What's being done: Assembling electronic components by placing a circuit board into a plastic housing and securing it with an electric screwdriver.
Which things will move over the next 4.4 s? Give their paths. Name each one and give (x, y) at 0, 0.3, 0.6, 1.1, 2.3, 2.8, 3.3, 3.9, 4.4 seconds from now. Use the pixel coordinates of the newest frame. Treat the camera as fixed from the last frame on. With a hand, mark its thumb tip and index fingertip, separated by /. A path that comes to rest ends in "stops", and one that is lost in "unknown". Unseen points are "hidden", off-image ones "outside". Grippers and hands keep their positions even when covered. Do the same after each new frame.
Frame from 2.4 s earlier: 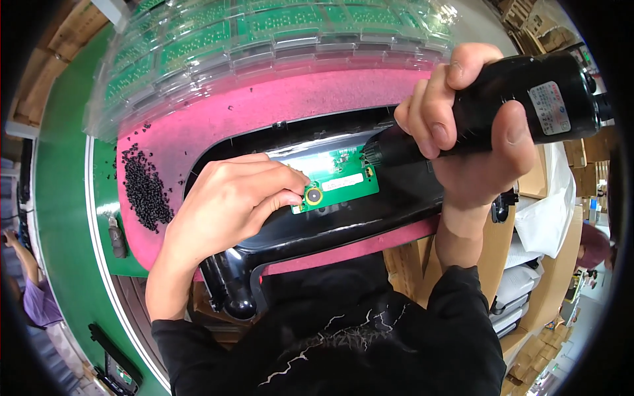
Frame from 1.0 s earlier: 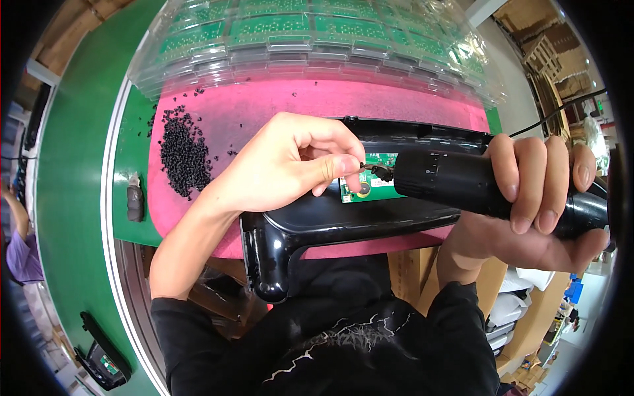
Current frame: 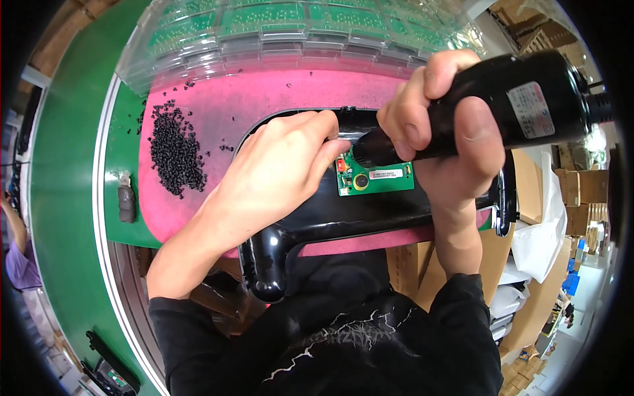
black electric screwdriver: (475, 107) (458, 81) (463, 108) (491, 165) (478, 131) (491, 173) (487, 178) (483, 161) (477, 169)
left hand: (339, 141)/(322, 144) (330, 158)/(326, 151) (336, 165)/(334, 155) (344, 168)/(351, 158) (344, 158)/(338, 152) (350, 181)/(339, 165) (355, 181)/(353, 169) (341, 153)/(344, 142) (341, 172)/(335, 161)
right hand: (475, 109)/(421, 75) (409, 83)/(386, 62) (474, 118)/(428, 77) (591, 254)/(557, 154) (471, 182)/(418, 121) (586, 237)/(552, 160) (590, 244)/(561, 164) (516, 219)/(449, 138) (521, 260)/(463, 149)

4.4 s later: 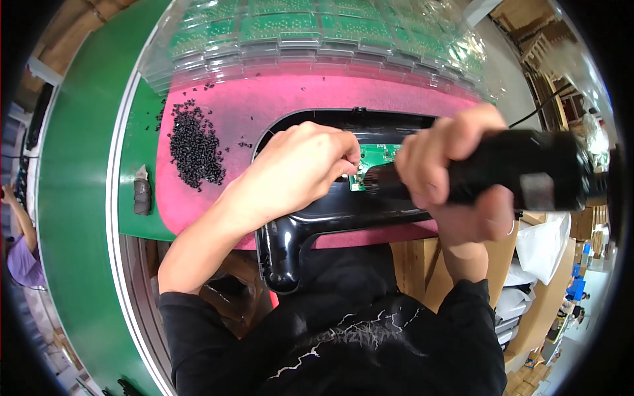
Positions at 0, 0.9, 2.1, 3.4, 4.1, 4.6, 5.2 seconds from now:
black electric screwdriver: (480, 170) (492, 203) (462, 89) (460, 100) stops
black plastic housing: (381, 201) (381, 201) (401, 197) hidden (70, 281) stops
green circuit board: (377, 158) (377, 158) (369, 185) hidden (73, 284) stops
black plastic housing: hidden hidden hidden (459, 305) (492, 208) (405, 180) (398, 174)
left hand: (352, 168)/(347, 157) (364, 186)/(370, 160) (327, 142)/(311, 134) (41, 188)/(46, 177) (376, 94)/(374, 53) (357, 126)/(347, 112) (348, 133)/(351, 103)
right hand: (519, 215)/(461, 133) (577, 251)/(545, 156) (531, 104)/(520, 95) (503, 289)/(500, 292) (498, 248)/(502, 223) (373, 13)/outside outside

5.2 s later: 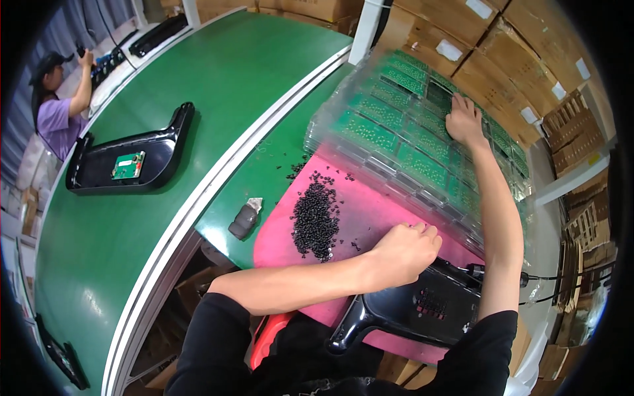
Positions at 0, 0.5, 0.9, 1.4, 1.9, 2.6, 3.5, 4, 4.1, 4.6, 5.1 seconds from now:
black electric screwdriver: (480, 272) (480, 272) (480, 272) (480, 272) (480, 272) (480, 272) (498, 277) (510, 259) (513, 260) (505, 330) (498, 331)
black plastic housing: (421, 305) (409, 314) stops
green circuit board: hidden (528, 155) (460, 302) (432, 341) (426, 305) (422, 300) stops
left hand: (411, 261)/(426, 244) (463, 240)/(456, 187) (440, 303)/(439, 309) (406, 340)/(439, 315) (394, 308)/(425, 283) (390, 304)/(417, 278) (350, 225)/(352, 216) (348, 217)/(352, 218) (345, 218)/(351, 216) (423, 283)/(431, 278) (423, 288)/(431, 282)
right hand: (451, 117)/(454, 100) (515, 243)/(522, 185) (463, 325)/(504, 284) (462, 340)/(457, 336) (434, 333)/(454, 301) (433, 322)/(451, 294) (520, 288)/(528, 275) (519, 261)/(523, 244) (522, 265)/(531, 243) (550, 363)/(543, 327) (526, 381)/(532, 331)

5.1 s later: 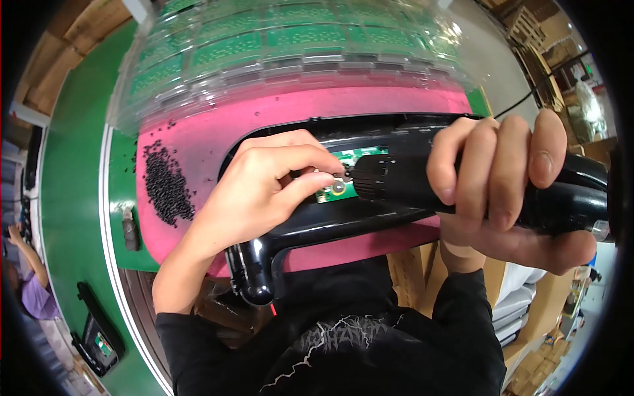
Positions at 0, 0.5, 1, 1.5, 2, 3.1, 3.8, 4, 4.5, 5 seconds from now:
black electric screwdriver: (480, 183) (485, 112) (465, 96) (454, 141) (410, 119) (404, 117) (440, 119) (426, 128) (417, 131) (453, 160)
left hand: (326, 179)/(331, 164) (299, 178)/(326, 167) (283, 183)/(320, 170) (331, 179)/(340, 158) (305, 157)/(312, 141) (305, 163)/(300, 154) (303, 145)/(302, 136) (312, 140)/(301, 139) (311, 152)/(305, 150) (324, 178)/(324, 169)
right hand: (588, 264)/(553, 156) (525, 118)/(454, 90) (476, 92)/(422, 82) (596, 168)/(526, 86) (572, 140)/(443, 47) (493, 79)/(397, 60) (518, 99)/(411, 76) (488, 129)/(372, 102) (375, 186)/(329, 124) (572, 224)/(482, 123)

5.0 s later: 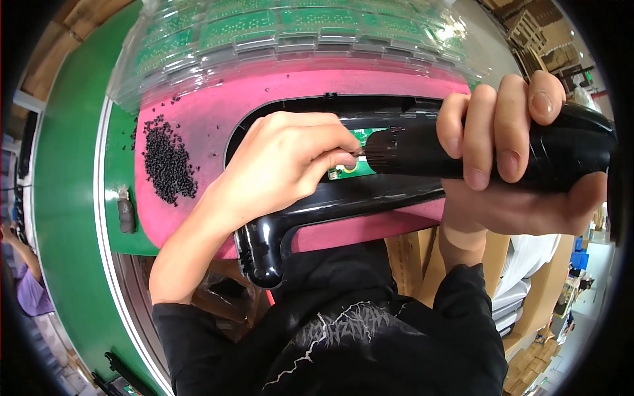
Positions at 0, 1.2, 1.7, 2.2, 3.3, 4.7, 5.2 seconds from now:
black electric screwdriver: (490, 147) (503, 115) (454, 82) stops
black plastic housing: (362, 186) (362, 186) (374, 178) (396, 173) (403, 172) hidden hidden
green circuit board: (357, 160) (357, 160) (360, 159) (343, 173) (343, 174) hidden hidden
left hand: (345, 157)/(347, 146) (332, 176)/(342, 129) (301, 121)/(292, 106) (303, 150)/(292, 143) (274, 163)/(273, 146) (50, 270)/(46, 260) (246, 215)/(252, 210)
right hand: (592, 218)/(528, 115) (532, 120)/(467, 90) (582, 151)/(593, 97) unknown

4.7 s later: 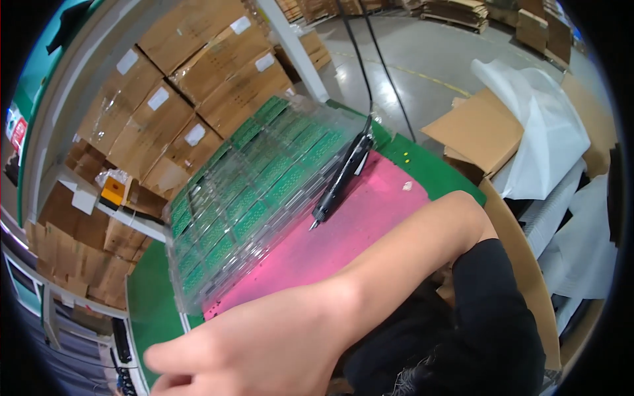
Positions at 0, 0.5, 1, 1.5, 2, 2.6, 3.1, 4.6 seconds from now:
black plastic housing: hidden hidden (512, 203) (516, 209) (528, 192) (475, 213) (363, 279) (310, 294)
left hand: outside (267, 349)/(268, 345) (345, 335)/(352, 332) (343, 336)/(350, 333) (345, 336)/(352, 334) (333, 344)/(341, 343) (286, 306)/(271, 286) (227, 299)/(215, 272)
right hand: outside (482, 130)/(477, 100) (558, 184)/(566, 180) (525, 195)/(528, 195) (560, 145)/(554, 168) (444, 260)/(443, 258) (331, 372)/(327, 366) (256, 291)/(211, 264)

